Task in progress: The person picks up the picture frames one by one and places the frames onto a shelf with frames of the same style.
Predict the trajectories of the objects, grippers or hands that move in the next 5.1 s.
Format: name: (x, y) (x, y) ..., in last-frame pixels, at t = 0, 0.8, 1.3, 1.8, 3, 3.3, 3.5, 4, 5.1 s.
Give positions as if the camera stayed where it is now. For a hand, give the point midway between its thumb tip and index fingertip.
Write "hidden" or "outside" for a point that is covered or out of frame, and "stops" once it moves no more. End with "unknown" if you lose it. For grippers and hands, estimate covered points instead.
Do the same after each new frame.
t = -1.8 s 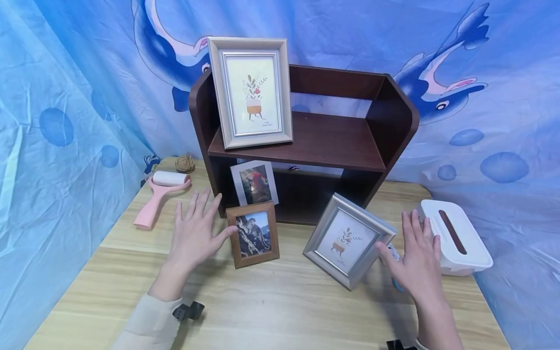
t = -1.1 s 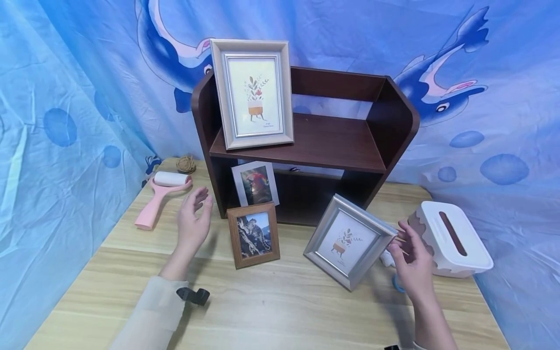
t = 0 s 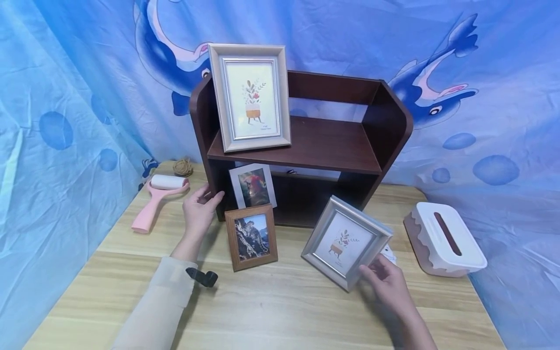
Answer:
silver picture frame with plant illustration: (346, 243) (348, 241) (361, 227) (375, 207) (389, 103) (374, 100) (370, 100) (359, 106) (359, 109)
right hand: (358, 260) (363, 260) (380, 251) (397, 231) (409, 126) (395, 112) (389, 112) (380, 116) (377, 126)

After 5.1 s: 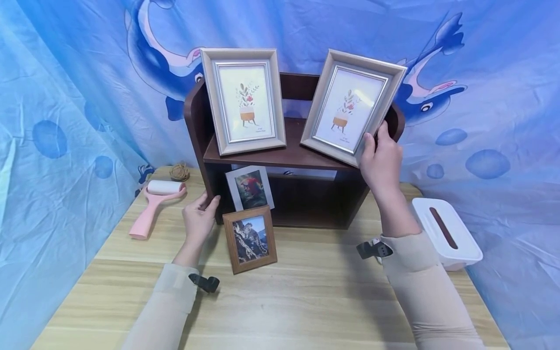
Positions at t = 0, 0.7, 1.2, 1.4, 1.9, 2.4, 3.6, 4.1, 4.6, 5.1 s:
silver picture frame with plant illustration: (351, 109) (355, 98) (351, 106) (348, 113) (362, 120) (355, 146) (350, 94) (344, 106) stops
right hand: (370, 124) (372, 120) (369, 124) (365, 131) (375, 149) (371, 167) (370, 118) (364, 126) (368, 125) (370, 127)

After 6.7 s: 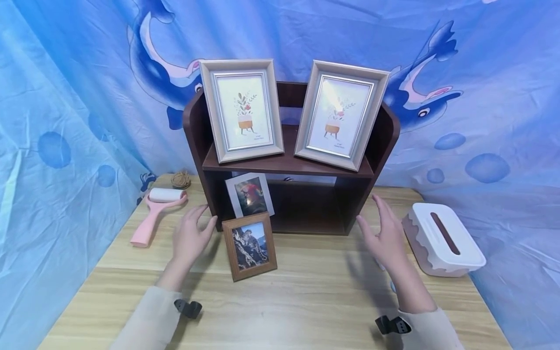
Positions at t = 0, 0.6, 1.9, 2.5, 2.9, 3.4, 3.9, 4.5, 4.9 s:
small brown wooden frame with mountain photo: (249, 246) (249, 246) (251, 245) (255, 248) (269, 245) (286, 235) (296, 225) (306, 204) (314, 200)
left hand: (204, 212) (216, 228) (228, 248) (232, 251) (245, 244) (263, 234) (273, 220) (284, 199) (293, 192)
right hand: (363, 207) (355, 231) (351, 202) stops

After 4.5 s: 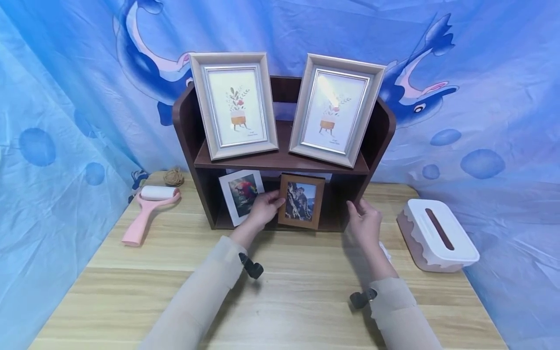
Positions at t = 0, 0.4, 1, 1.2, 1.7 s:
left hand: (279, 196) (289, 189) (289, 189) (289, 189) (290, 183)

